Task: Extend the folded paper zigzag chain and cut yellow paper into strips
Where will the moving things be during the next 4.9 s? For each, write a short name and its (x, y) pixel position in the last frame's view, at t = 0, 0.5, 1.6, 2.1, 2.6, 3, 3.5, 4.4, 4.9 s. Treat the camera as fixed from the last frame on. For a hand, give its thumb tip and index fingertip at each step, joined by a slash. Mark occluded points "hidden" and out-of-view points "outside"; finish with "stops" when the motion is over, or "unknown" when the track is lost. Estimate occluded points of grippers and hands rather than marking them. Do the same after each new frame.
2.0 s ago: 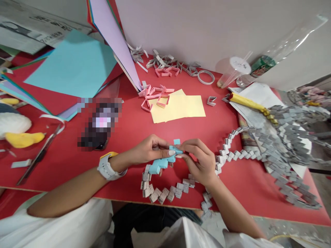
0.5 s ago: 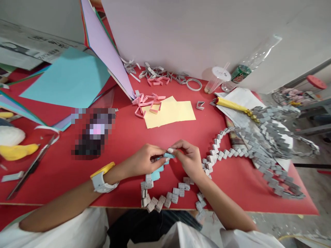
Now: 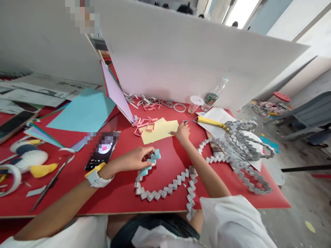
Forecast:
folded paper zigzag chain: (171, 187) (176, 168) (179, 159) (175, 160) stops
yellow paper sheet: (167, 129) (167, 127) (188, 129) (188, 175) (187, 170) (193, 147) (145, 213) (147, 188) (148, 185)
yellow paper sheet: hidden hidden hidden hidden (155, 171) (127, 163) (143, 154) (165, 142) (165, 142)
left hand: (155, 161)/(157, 155) (162, 122)/(161, 116) (167, 187)/(173, 183) (169, 172)/(178, 164) (132, 196)/(145, 190) (101, 194)/(108, 186) unknown
right hand: (168, 131)/(179, 125) (177, 120)/(179, 119) (196, 126)/(194, 124) (189, 180)/(187, 168) (195, 173)/(193, 165) (200, 156)/(198, 148) (168, 204)/(160, 212) (165, 187)/(165, 191) (164, 186)/(167, 179)

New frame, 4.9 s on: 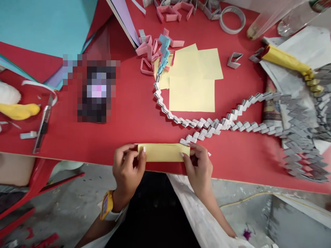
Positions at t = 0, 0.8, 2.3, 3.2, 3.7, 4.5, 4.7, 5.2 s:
yellow paper sheet: (164, 153) (162, 152) (166, 166) (166, 158) (164, 158) (173, 165) (173, 161) (172, 160)
left hand: (143, 151)/(140, 157) (142, 151)/(141, 157) (156, 175)/(166, 172) (153, 155)/(152, 154) (149, 153)/(145, 150) (161, 167)/(170, 163) (162, 162)/(165, 160) (163, 157)/(160, 153)
right hand: (184, 153)/(189, 146) (185, 153)/(187, 146) (181, 176)/(175, 173) (181, 153)/(184, 158) (166, 170)/(169, 154) (183, 168)/(179, 165) (183, 162)/(180, 164) (185, 158)/(184, 161)

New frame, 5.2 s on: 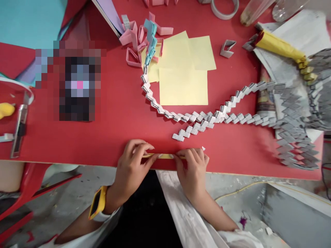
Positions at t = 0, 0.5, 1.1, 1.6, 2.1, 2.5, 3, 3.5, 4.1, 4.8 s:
yellow paper sheet: (164, 156) (162, 154) (168, 151) (162, 149) (238, 131) (247, 133) (252, 136) stops
yellow paper sheet: (184, 87) (184, 87) (184, 87) (184, 87) (196, 88) (210, 90) (165, 161) (168, 159) (171, 157) (172, 159)
left hand: (156, 153)/(152, 149) (148, 151)/(141, 152) (145, 160)/(163, 156) (138, 163)/(151, 153) unknown
right hand: (179, 154)/(178, 157) (185, 154)/(183, 154) (191, 163)/(190, 155) (180, 181)/(183, 158) (240, 163)/(264, 147) (238, 166)/(278, 166) (194, 180)/(183, 172) (199, 171)/(188, 169) (194, 171)/(190, 170) (193, 172)/(197, 172)

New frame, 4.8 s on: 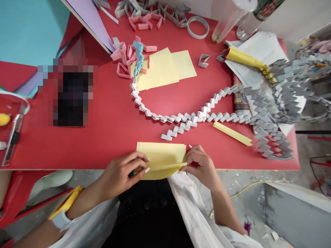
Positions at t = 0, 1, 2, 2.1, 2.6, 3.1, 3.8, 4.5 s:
yellow paper sheet: (161, 157) (161, 151) (162, 151) (162, 151) (163, 152) (165, 154) (164, 148) (164, 146)
yellow paper sheet: (158, 176) (160, 166) stops
left hand: (144, 167)/(145, 169) (144, 147)/(133, 141) (143, 145)/(136, 145) (143, 144)/(137, 145) (144, 146)/(146, 141) (150, 154)/(156, 153) (152, 147)/(150, 143) (151, 143)/(145, 141)
right hand: (180, 167)/(185, 168) (182, 151)/(182, 151) (183, 150)/(182, 148) (183, 150)/(182, 148) (176, 154)/(175, 142) (180, 167)/(182, 153) (183, 146)/(183, 148) (184, 147)/(183, 147)

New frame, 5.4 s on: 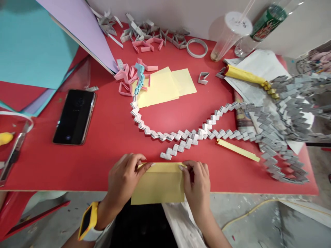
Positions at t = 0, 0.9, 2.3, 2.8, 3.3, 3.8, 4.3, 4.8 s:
yellow paper sheet: (163, 168) (165, 168) (162, 164) (161, 161) (160, 160) (159, 160) (233, 151) (238, 156)
black smartphone: (75, 117) (75, 117) (75, 117) (75, 117) (75, 117) (75, 117) (75, 117) (82, 111)
left hand: (150, 163)/(143, 160) (154, 179)/(158, 176) (149, 164)/(145, 163) (144, 161)/(142, 156) (144, 163)/(143, 160) (141, 199)/(157, 193) (113, 156)/(102, 132) (94, 110)/(56, 83)
right hand: (186, 167)/(184, 167) (178, 178)/(178, 170) (179, 160)/(180, 161) (180, 160)/(184, 160) (158, 188)/(156, 169) (163, 189)/(162, 167) (224, 170)/(234, 154) (224, 175)/(250, 167)

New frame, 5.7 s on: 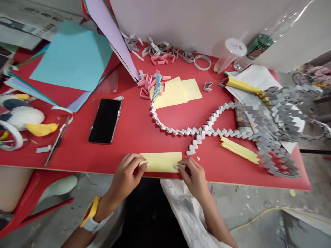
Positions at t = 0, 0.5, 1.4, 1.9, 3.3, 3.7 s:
yellow paper sheet: (161, 163) (159, 156) (159, 157) (161, 161) (162, 157) (164, 160)
left hand: (145, 163)/(146, 163) (144, 157)/(141, 158) (144, 159)/(147, 155) (148, 171)/(154, 168) (147, 152)/(145, 149) (152, 166)/(154, 162)
right hand: (178, 166)/(179, 166) (179, 157)/(180, 150) (169, 177)/(170, 162) (175, 172)/(170, 168) (175, 172)/(175, 158) (175, 164)/(172, 162)

